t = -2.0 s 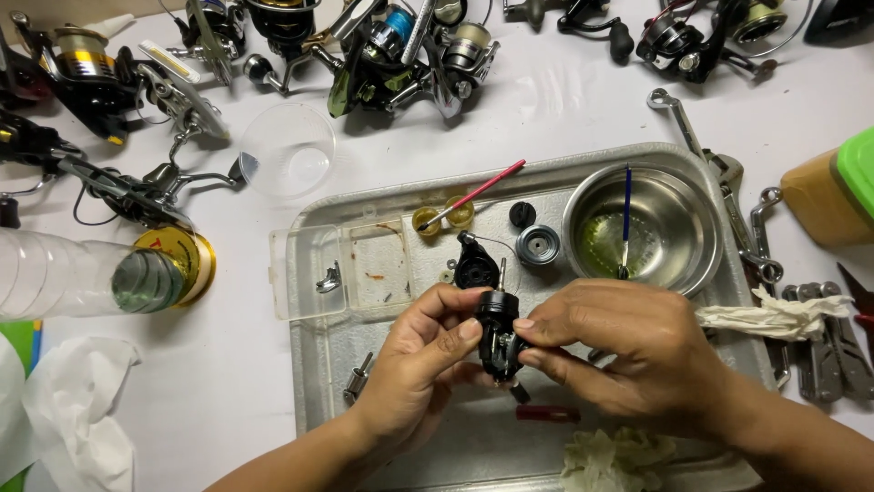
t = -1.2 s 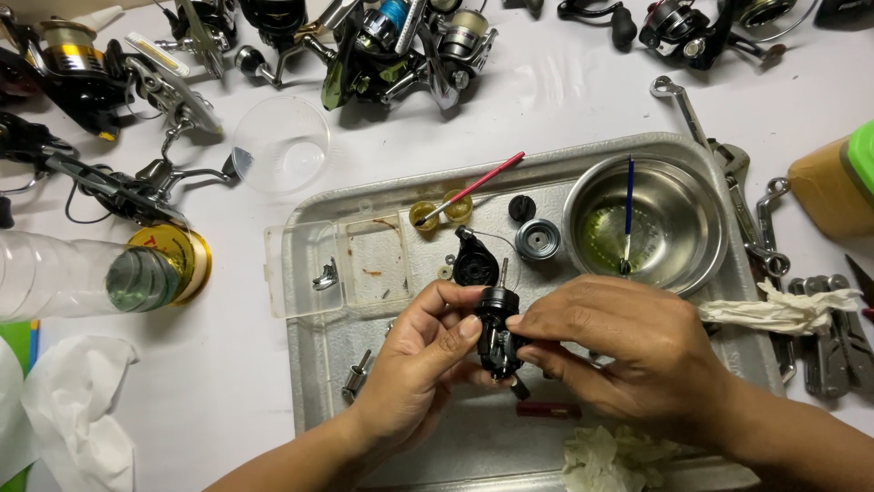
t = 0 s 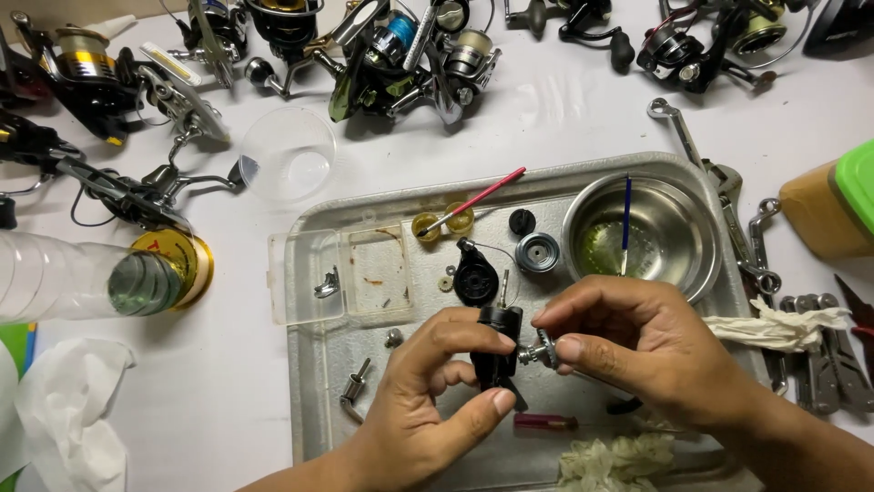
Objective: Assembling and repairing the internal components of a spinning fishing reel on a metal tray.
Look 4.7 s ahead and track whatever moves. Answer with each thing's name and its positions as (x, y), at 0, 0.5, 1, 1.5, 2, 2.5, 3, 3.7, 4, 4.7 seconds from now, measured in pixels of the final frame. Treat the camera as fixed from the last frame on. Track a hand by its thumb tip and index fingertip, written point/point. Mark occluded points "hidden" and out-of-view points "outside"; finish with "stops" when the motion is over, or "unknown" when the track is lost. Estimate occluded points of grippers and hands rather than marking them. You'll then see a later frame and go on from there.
black spinning reel body: (497, 346) (496, 335) (503, 328) (512, 332) (509, 327) (485, 313) (491, 319) (486, 316) (487, 316) (488, 335)
silver drive gear with shaft: (541, 351) (547, 371) (544, 366) (543, 367) (547, 356) (542, 364) (540, 370) (539, 366) (539, 366) (593, 332)
left hand: (504, 394)/(509, 349) (512, 394)/(517, 370) (520, 386)/(519, 376) (527, 390)/(518, 385) (523, 380)/(523, 370) (528, 389)/(509, 348) (517, 382)/(510, 357) (516, 374)/(506, 355) (516, 375)/(505, 353) (458, 329)/(478, 317)
right hand: (557, 349)/(538, 328) (557, 361)/(535, 353) (551, 353)/(532, 352) (546, 352)/(545, 359) (552, 343)/(549, 344) (560, 361)/(559, 348) (558, 369)/(561, 361) (558, 366)/(561, 358) (558, 366)/(564, 358) (619, 338)/(617, 320)

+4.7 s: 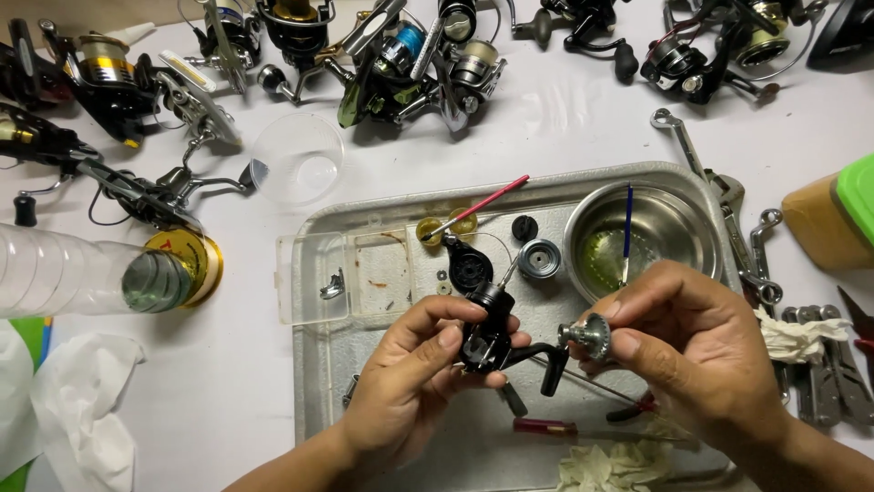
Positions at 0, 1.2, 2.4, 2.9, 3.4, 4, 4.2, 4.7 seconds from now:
black spinning reel body: (489, 338) (493, 342) (486, 336) (498, 346) (508, 361) stops
silver drive gear with shaft: (591, 336) (577, 359) (565, 417) (564, 369) (537, 375) (530, 383) (530, 383) (523, 379)
left hand: (459, 331)/(479, 320) (472, 353)/(475, 302) (465, 350)/(454, 265) (477, 359)/(470, 277) (492, 373)/(491, 289) (505, 385)/(499, 295) (504, 386)/(500, 295) (498, 375)/(499, 288)
right hand: (617, 343)/(615, 325) (593, 361)/(580, 338) (571, 417)/(558, 408) (578, 377)/(568, 352) (548, 385)/(550, 364) (540, 389)/(540, 372) (540, 385)/(538, 373) (547, 381)/(529, 362)

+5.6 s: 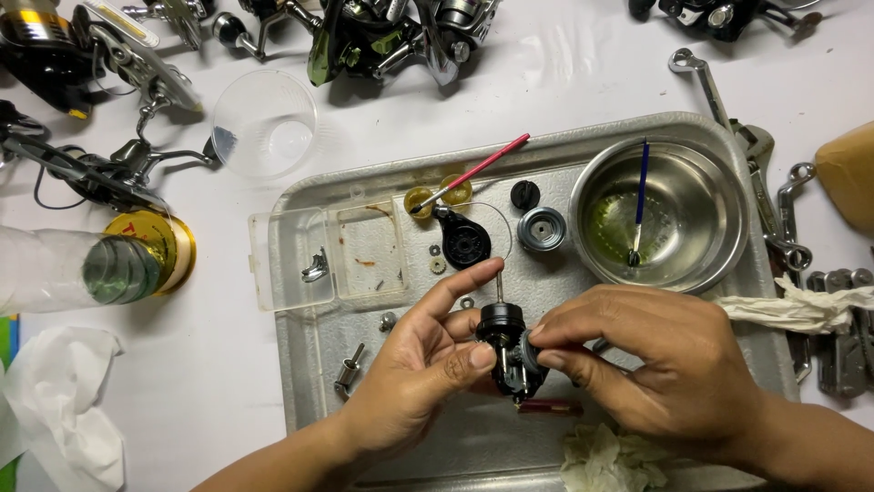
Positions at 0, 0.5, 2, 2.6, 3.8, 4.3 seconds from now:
silver drive gear with shaft: (529, 355) (528, 362) (529, 358) (525, 357) (533, 352) (545, 339)
left hand: (489, 349)/(499, 264) (490, 354)/(503, 269) (497, 375)/(489, 288) (485, 347)/(509, 312) (468, 335)/(527, 317) (519, 366)/(517, 314)
right hand: (537, 360)/(536, 340) (543, 367)/(540, 355) (538, 367)/(544, 348) (535, 358)/(537, 342) (531, 373)/(529, 329) (547, 359)/(547, 314)

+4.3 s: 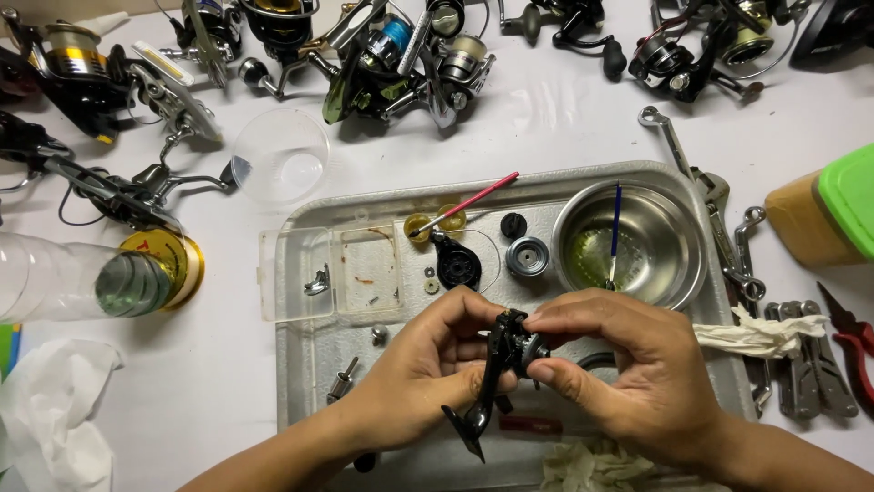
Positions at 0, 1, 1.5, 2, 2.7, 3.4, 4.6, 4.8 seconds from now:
black spinning reel body: (503, 350) (505, 358) (508, 361) (509, 356) (510, 359) (511, 348) (464, 312) (472, 327)
silver drive gear with shaft: (530, 353) (516, 358) (520, 368) (525, 363) (526, 359) (542, 343) (491, 379) hidden
left hand: (507, 379)/(506, 332) (505, 394)/(502, 342) (508, 387)/(514, 343) (507, 387)/(506, 343) (512, 387)/(516, 342) (503, 367)/(519, 330) (469, 343)/(457, 284) (481, 360)/(462, 300)
right hand: (532, 369)/(532, 330) (516, 374)/(523, 349) (526, 378)/(547, 370) (533, 373)/(540, 358) (536, 366)/(532, 351) (553, 345)/(545, 328) (502, 387)/(500, 373) (511, 374)/(522, 386)

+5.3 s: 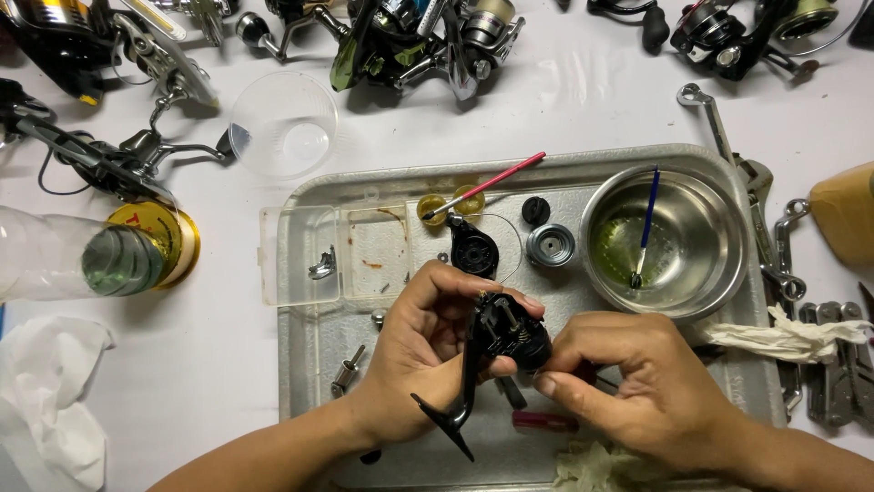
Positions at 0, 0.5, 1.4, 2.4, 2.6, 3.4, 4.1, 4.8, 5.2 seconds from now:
black spinning reel body: (504, 329) (507, 330) (503, 311) (501, 309) (501, 309) (466, 276) (500, 316) (514, 332) (512, 322)
silver drive gear with shaft: hidden hidden (529, 360) (529, 360) (529, 360) (529, 360) hidden hidden (554, 414)
left hand: (515, 367)/(488, 300) (513, 368)/(489, 301) (508, 342)/(482, 288) (505, 344)/(479, 287) (507, 345)/(478, 287) (466, 307)/(450, 266) (494, 353)/(480, 291) (506, 368)/(496, 299) (509, 359)/(495, 295)
right hand: (536, 381)/(555, 399) (539, 379)/(555, 396) (538, 374)/(567, 391) (539, 371)/(563, 385) (540, 372)/(564, 385) (553, 358)/(539, 340) (537, 390)/(560, 383) (536, 432)/(571, 408) (553, 425)/(581, 417)

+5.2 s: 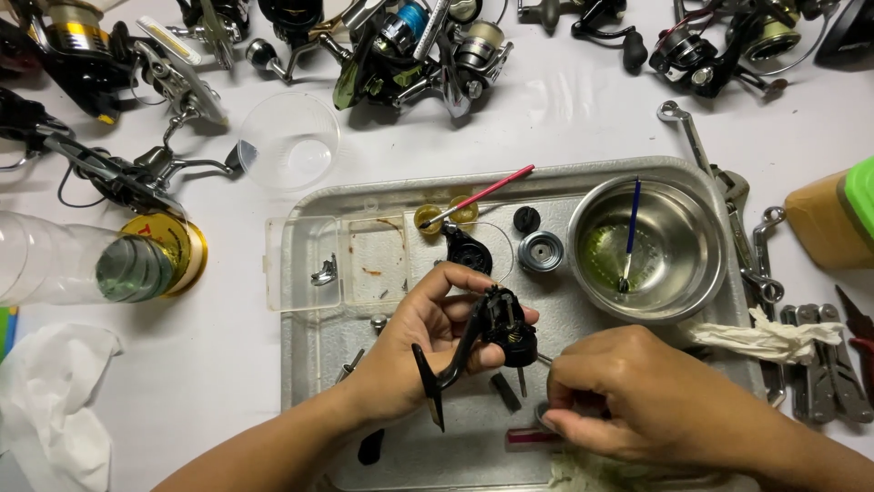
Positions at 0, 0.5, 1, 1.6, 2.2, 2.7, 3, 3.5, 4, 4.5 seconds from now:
black spinning reel body: (503, 323) (496, 319) (499, 320) (505, 340) (516, 355) (521, 359) (519, 356) (519, 367) (509, 335) (520, 365)
silver drive gear with shaft: (545, 413) (528, 394) (541, 379) (565, 351) (540, 363) (541, 359) (541, 354) (569, 325) (564, 325) (569, 318)
left hand: (500, 357)/(486, 298) (497, 356)/(483, 287) (497, 355)/(488, 284) (505, 378)/(501, 300) (506, 390)/(520, 319) (511, 383)/(530, 322) (511, 380)/(530, 317) (526, 398)/(529, 334) (516, 363)/(509, 284) (510, 383)/(526, 329)
right hand: (544, 423)/(571, 415) (554, 390)/(543, 366) (519, 430)/(516, 396) (570, 379)/(588, 344) (538, 390)/(563, 365) (536, 383)/(557, 356) (541, 377)/(556, 351) (584, 328)/(593, 317) (566, 328)/(562, 308) (574, 323)/(572, 299)

